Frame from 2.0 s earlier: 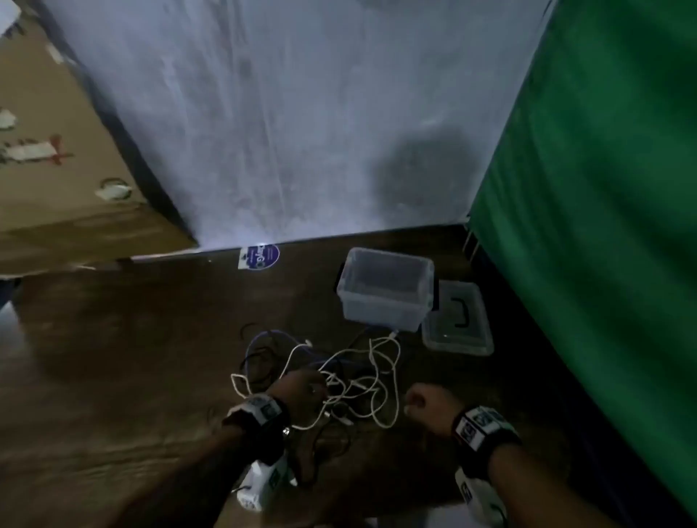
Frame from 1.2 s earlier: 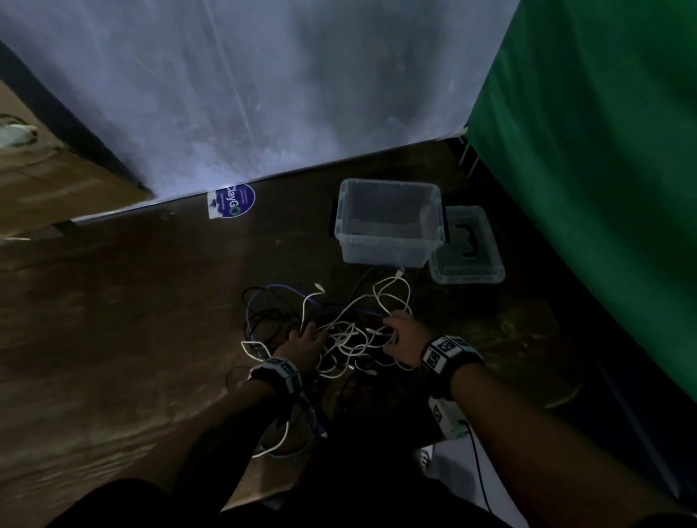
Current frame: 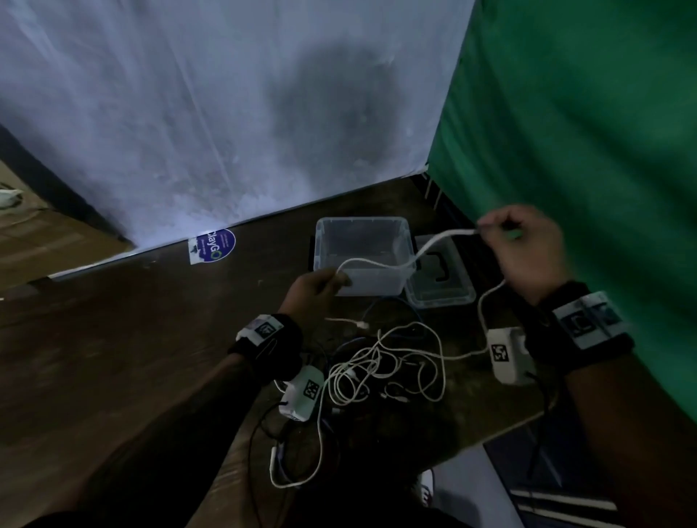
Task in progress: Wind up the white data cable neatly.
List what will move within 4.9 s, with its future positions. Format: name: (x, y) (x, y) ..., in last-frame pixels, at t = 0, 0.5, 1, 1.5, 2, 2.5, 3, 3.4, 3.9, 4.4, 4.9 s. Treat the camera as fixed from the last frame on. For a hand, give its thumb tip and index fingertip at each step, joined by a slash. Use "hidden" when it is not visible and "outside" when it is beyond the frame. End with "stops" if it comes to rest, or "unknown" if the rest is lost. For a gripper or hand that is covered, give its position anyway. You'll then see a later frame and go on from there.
white data cable: (408, 261) (381, 267) (332, 303) (350, 316) (365, 301) (356, 309) (372, 299) (347, 293) (381, 288) (351, 277) (344, 300)
left hand: (342, 276)/(348, 287) (354, 287)/(349, 309) (323, 282)/(334, 280) (344, 298)/(356, 296) (358, 282)/(366, 283) (346, 294)/(361, 294) (367, 296)/(380, 296) (335, 270)/(346, 263) (367, 296)/(379, 305) (335, 251)/(347, 247) (339, 280)/(355, 287)
right hand: (489, 225)/(482, 222) (409, 246)/(416, 262) (374, 309)/(378, 312) (348, 331)/(349, 336) (382, 293)/(376, 292) (368, 313)/(367, 320) (389, 281)/(388, 286) (359, 327)/(355, 329) (378, 291)/(387, 284) (377, 292)/(372, 296) (356, 316)/(357, 322)

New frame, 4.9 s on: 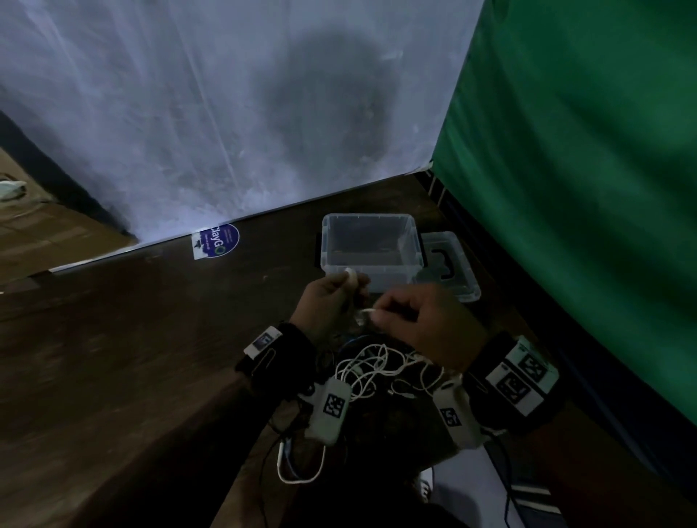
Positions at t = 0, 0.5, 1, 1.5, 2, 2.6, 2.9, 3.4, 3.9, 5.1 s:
white data cable: (356, 296) (373, 284) (351, 297) (380, 305) (374, 310) (372, 297) (374, 303) (379, 311) (385, 298) (393, 303)
left hand: (352, 276)/(368, 284) (364, 266)/(385, 271) (343, 269)/(360, 278) (379, 292)/(382, 319) (371, 284)/(382, 312) (361, 280)/(377, 282) (362, 286)/(370, 291) (375, 298)/(383, 296) (390, 299)/(382, 299) (386, 301)/(391, 301)
right hand: (372, 312)/(373, 319) (389, 276)/(382, 278) (363, 332)/(366, 340) (394, 295)/(385, 292) (381, 303)/(379, 310) (384, 288)/(388, 304) (391, 286)/(382, 301) (392, 301)/(384, 297) (386, 298)/(385, 295) (397, 289)/(394, 289)

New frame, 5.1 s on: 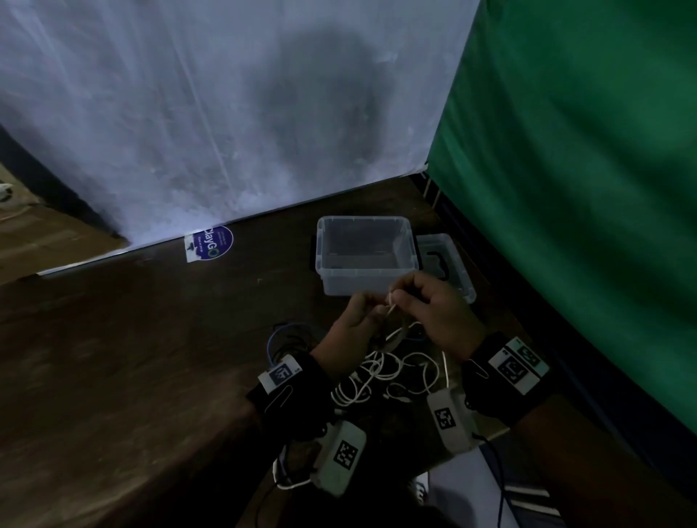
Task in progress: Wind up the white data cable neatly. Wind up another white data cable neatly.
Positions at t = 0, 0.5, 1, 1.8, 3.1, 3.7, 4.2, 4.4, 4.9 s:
white data cable: (389, 308) (390, 320) (392, 304) (368, 301) (382, 312) (419, 320) (461, 336) (463, 338) (452, 335)
white data cable: (368, 372) (368, 372) (368, 372) (368, 372) (368, 372) (368, 372) (368, 372) (368, 372) (394, 338)
left hand: (382, 307)/(386, 307) (392, 309)/(394, 317) (386, 292)/(394, 301) (367, 284)/(378, 276) (375, 297)/(381, 297) (409, 303)/(409, 302) (387, 361)/(387, 347) (386, 357)/(388, 339) (380, 335)/(383, 332)
right hand: (393, 294)/(390, 294) (393, 297)/(389, 289) (401, 280)/(405, 284) (380, 297)/(379, 288) (396, 290)/(389, 295) (423, 315)/(427, 310) (461, 363)/(461, 353) (460, 365)/(461, 357) (392, 325)/(388, 314)

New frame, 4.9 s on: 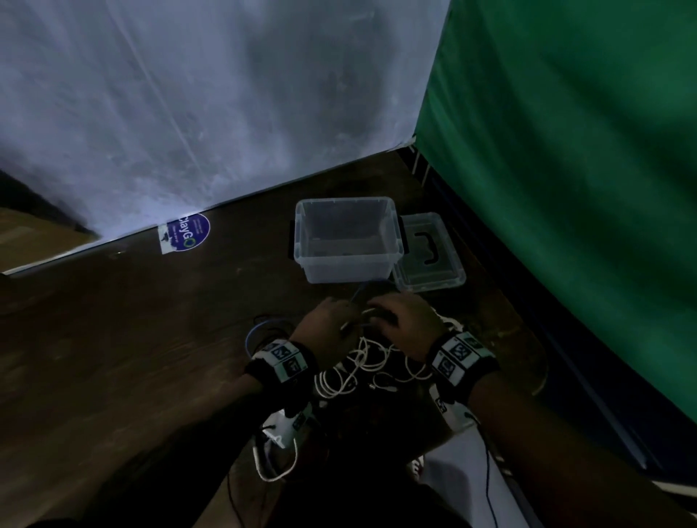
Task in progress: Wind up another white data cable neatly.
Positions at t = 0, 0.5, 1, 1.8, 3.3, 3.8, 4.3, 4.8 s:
white data cable: (359, 346) (360, 253) (326, 300) (330, 282) (297, 307) (337, 312) (296, 302) (336, 310)
left hand: (360, 328)/(364, 325) (313, 301)/(321, 310) (325, 285)/(332, 297) (307, 301)/(324, 306) (295, 277)/(310, 272) (337, 305)/(360, 308) (295, 272)/(312, 267) (335, 313)/(361, 311)
right hand: (374, 317)/(370, 304) (438, 209)/(432, 223) (337, 291)/(337, 262) (384, 260)/(390, 268) (319, 330)/(321, 337) (357, 274)/(355, 277) (315, 339)/(316, 347) (360, 278)/(357, 270)

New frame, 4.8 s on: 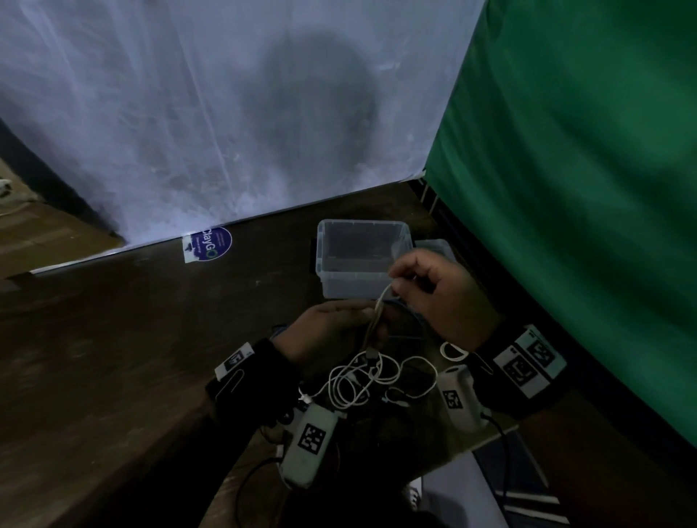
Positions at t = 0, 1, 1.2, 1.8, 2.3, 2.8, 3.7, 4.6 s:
white data cable: (378, 308) (366, 320) (370, 318) (335, 296) (330, 301) (339, 302) (360, 332) (362, 318)
left hand: (371, 314)/(392, 316) (356, 313)/(375, 324) (369, 308)/(378, 334) (311, 265)/(315, 278) (314, 267)/(299, 293) (323, 273)/(308, 303) (348, 312)/(360, 308) (344, 298)/(353, 300)
right hand: (395, 284)/(392, 277) (375, 313)/(373, 318) (384, 302)/(381, 301) (357, 320)/(344, 321) (367, 319)/(355, 316) (355, 310)/(345, 306) (374, 328)/(384, 340) (391, 303)/(385, 300)

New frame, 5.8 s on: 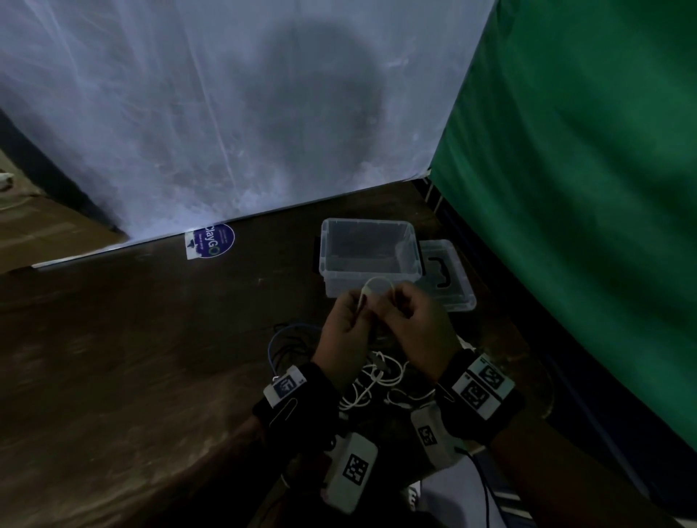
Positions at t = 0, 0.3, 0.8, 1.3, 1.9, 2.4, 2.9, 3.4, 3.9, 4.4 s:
white data cable: (375, 291) (371, 299) (374, 302) (373, 306) (383, 320) (376, 290) (382, 281) (381, 280) (370, 274) (374, 280)
left hand: (372, 303)/(377, 300) (376, 311)/(376, 300) (366, 298)/(368, 291) (381, 312)/(380, 305) (367, 311)/(377, 323) (366, 269)/(382, 280) (365, 270)/(378, 280) (381, 276)/(383, 277) (384, 279)/(375, 267) (386, 290)/(383, 269)
right hand: (373, 292)/(378, 304) (377, 289)/(378, 295) (373, 295)/(374, 291) (383, 284)/(377, 295) (419, 250)/(415, 260) (394, 280)/(384, 274) (368, 306)/(383, 256) (378, 270)/(393, 275) (387, 267)/(385, 273) (390, 279)/(393, 283)

